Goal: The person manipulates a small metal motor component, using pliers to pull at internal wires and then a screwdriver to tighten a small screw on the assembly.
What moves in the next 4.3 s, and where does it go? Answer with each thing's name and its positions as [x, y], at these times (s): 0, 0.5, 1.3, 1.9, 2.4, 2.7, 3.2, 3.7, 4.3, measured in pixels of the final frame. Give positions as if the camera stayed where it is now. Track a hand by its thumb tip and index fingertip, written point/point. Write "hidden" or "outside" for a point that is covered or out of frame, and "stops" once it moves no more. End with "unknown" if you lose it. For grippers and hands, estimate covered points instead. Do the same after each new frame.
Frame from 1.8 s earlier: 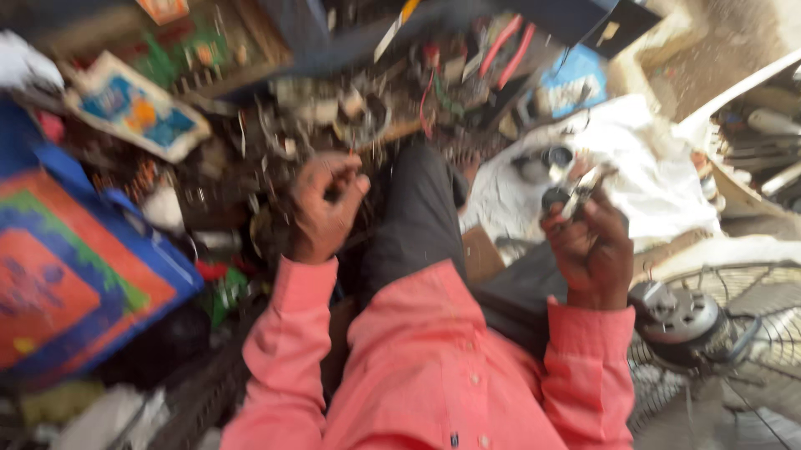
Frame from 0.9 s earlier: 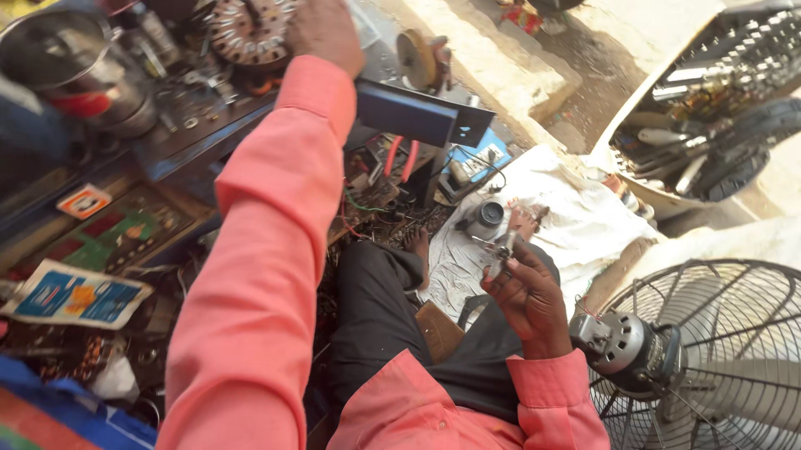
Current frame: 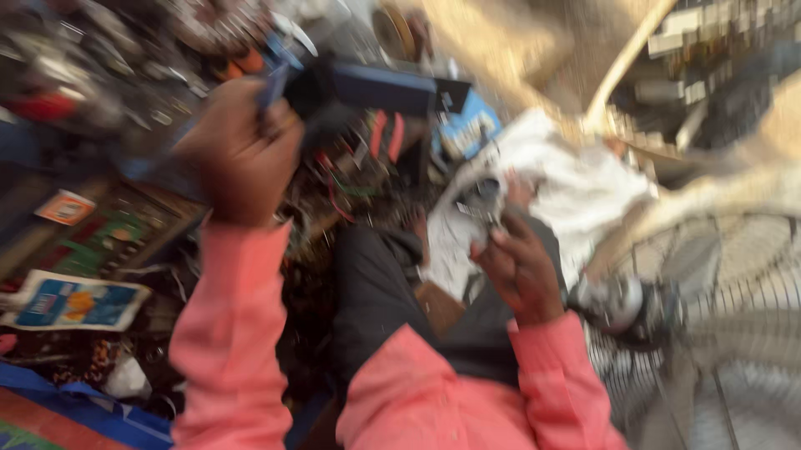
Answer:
small metal mixer blade assembly: [488, 222] [484, 251] [455, 272] [446, 294] [443, 291] [442, 292] [438, 289] [447, 286] [451, 282]
blue-handled screwdriver: [273, 90] [445, 322] [400, 318] [410, 327] [407, 326] [405, 323] [410, 324] [423, 327] [430, 314]
left hand: [276, 115]/[261, 96] [424, 350]/[427, 331] [390, 334]/[391, 314] [391, 350]/[403, 323] [392, 352]/[398, 324] [392, 344]/[397, 322] [399, 346]/[403, 319] [405, 341]/[412, 330] [393, 349]/[424, 314]
right hand: [498, 234]/[491, 211] [494, 259]/[490, 237] [476, 266]/[458, 252] [464, 278]/[446, 277] [459, 277]/[442, 277] [454, 276]/[439, 279] [451, 274]/[437, 278] [467, 270]/[455, 259] [466, 259]/[453, 253]

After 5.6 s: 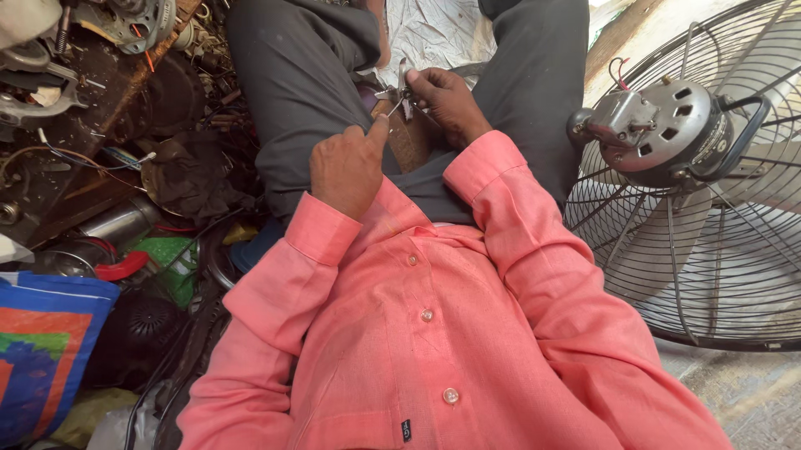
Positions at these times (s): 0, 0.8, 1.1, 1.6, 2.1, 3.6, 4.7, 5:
small metal mixer blade assembly: [403, 95] [400, 103] [403, 89] [395, 72] [415, 92] [371, 69] [400, 108] [400, 101]
blue-handled screwdriver: [388, 115] [386, 111] [386, 90] [381, 83] [380, 100] [325, 34] [334, 94] [368, 118]
left hand: [370, 142]/[379, 114] [355, 120]/[380, 111] [342, 120]/[376, 101] [343, 108]/[371, 88] [349, 134]/[364, 111] [315, 39]/[316, 20] [323, 95]/[329, 83] [363, 132]/[357, 125]
right hand: [411, 73]/[410, 86] [403, 81]/[398, 90] [406, 82]/[400, 88] [408, 62]/[400, 67] [428, 92]/[427, 83] [370, 69]/[368, 75] [414, 110]/[405, 101] [405, 123]/[403, 105]

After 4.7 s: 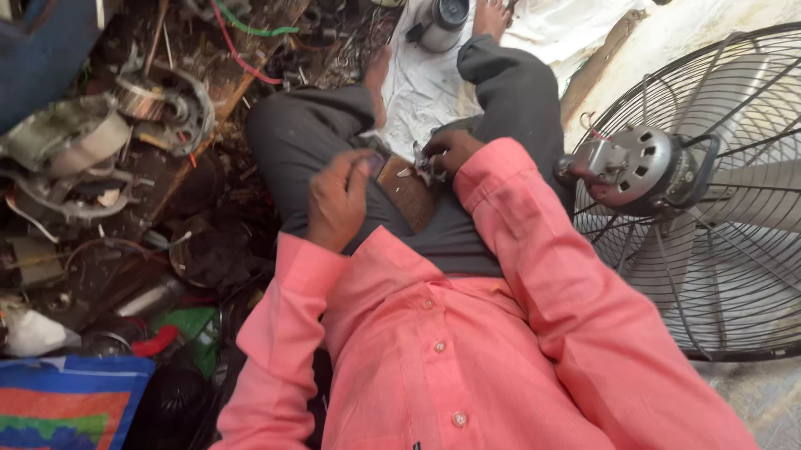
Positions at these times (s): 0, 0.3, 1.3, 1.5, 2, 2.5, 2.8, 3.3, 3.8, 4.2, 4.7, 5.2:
small metal mixer blade assembly: [422, 162] [423, 157] [417, 155] [416, 158] [417, 160] [416, 161] [417, 158] [420, 156] [422, 134] [424, 115] [428, 138] [421, 124]
blue-handled screwdriver: [369, 160] [399, 177] [412, 160] [412, 160] [420, 166] [415, 167] [411, 167] [414, 160] [394, 131] [376, 104] [391, 120] [391, 104]
left hand: [360, 162]/[364, 151] [395, 190]/[389, 184] [395, 176]/[407, 161] [396, 175]/[407, 166] [412, 185]/[413, 164] [401, 193]/[396, 184] [401, 179]/[408, 166] [402, 184]/[403, 168] [438, 175]/[439, 168] [385, 100]/[376, 90] [401, 120]/[399, 122] [405, 123]/[402, 121]
right hand: [436, 164]/[426, 156] [429, 177]/[425, 160] [416, 177]/[425, 156] [416, 180]/[425, 160] [414, 175]/[426, 163] [415, 175]/[422, 163] [415, 177]/[421, 160] [416, 176]/[426, 161] [411, 110]/[424, 93] [416, 137]/[431, 112] [426, 149]/[438, 102] [435, 117]/[428, 111]

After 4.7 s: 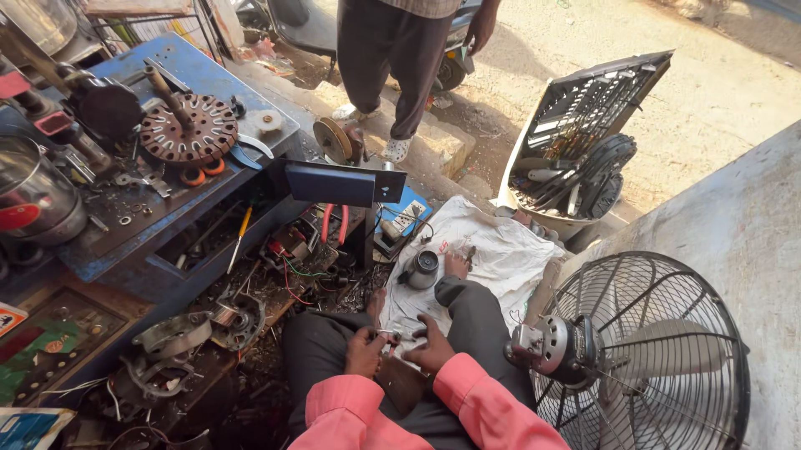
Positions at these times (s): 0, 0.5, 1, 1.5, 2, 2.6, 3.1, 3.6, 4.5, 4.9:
small metal mixer blade assembly: [407, 345] [402, 337] [414, 362] [406, 363] [408, 369] [411, 375] stops
blue-handled screwdriver: [379, 334] [379, 322] [378, 224] [446, 259] [387, 374] [391, 376] stops
left hand: [386, 333]/[385, 336] [389, 335]/[388, 334] [373, 250]/[375, 224] [428, 281]/[434, 258] [380, 384]/[385, 372] [382, 380]/[386, 375] [385, 395]/[393, 385] [382, 386]/[387, 379] [388, 399]/[394, 381] [384, 390]/[390, 379]
right hand: [405, 352]/[412, 319] [412, 330]/[407, 327] [415, 347]/[411, 347] [406, 360]/[405, 363] [417, 366]/[413, 365] [416, 371]/[412, 370] stops

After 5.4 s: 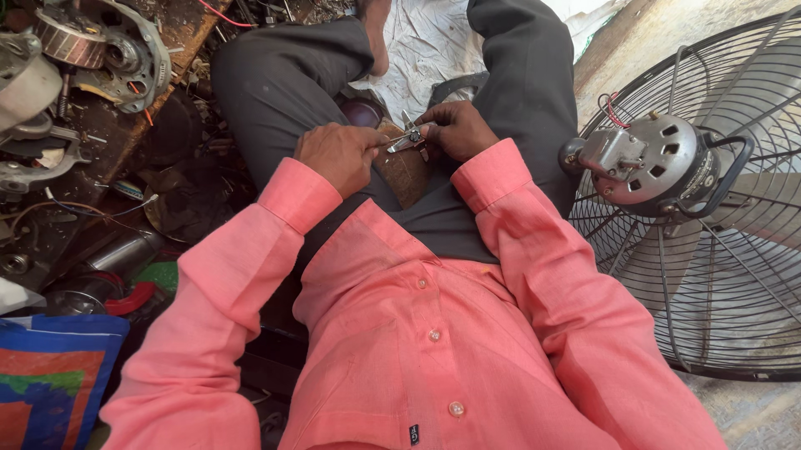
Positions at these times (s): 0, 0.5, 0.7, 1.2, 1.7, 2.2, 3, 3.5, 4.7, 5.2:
left hand: [375, 149]/[383, 140] [371, 149]/[383, 140] [373, 150]/[383, 142] [373, 146]/[394, 140] [379, 150]/[389, 143] [375, 164]/[387, 156] [381, 170]/[388, 160] [382, 163]/[390, 149] [382, 164]/[389, 150] [375, 176]/[389, 153]

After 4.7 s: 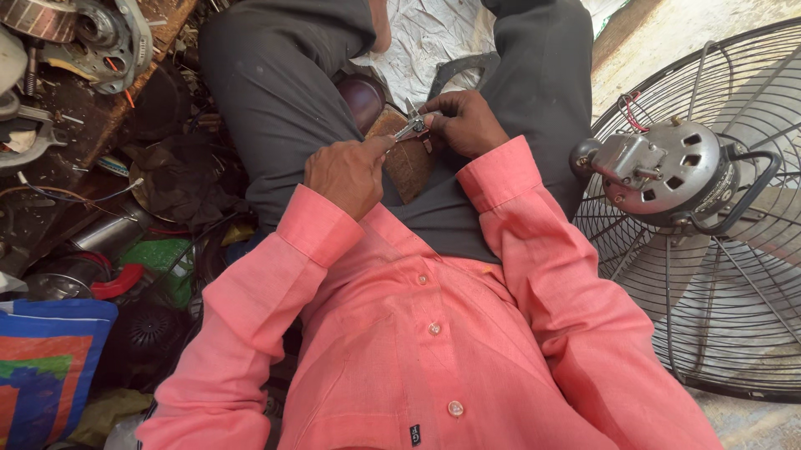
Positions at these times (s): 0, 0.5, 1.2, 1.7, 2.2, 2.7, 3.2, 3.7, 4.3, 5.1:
blue-handled screwdriver: [396, 138] [397, 141] [391, 132] [397, 133] [398, 134] [404, 133] [387, 138] [397, 122] [405, 112] hidden
left hand: [380, 155]/[388, 140] [372, 166]/[388, 143] [375, 139]/[390, 131] [377, 147]/[390, 135] [371, 150]/[392, 132] [375, 159]/[397, 127] [370, 155]/[382, 136] [377, 133]/[389, 123] [374, 131]/[398, 122] [382, 155]/[382, 149]
right hand: [424, 119]/[418, 116] [426, 120]/[420, 116] [428, 121]/[423, 119] [432, 120]/[425, 118] [431, 118]/[426, 115] [431, 120]/[425, 119] [425, 114]/[418, 113] [434, 107]/[419, 107] [435, 112]/[419, 111] [412, 93]/[400, 91]

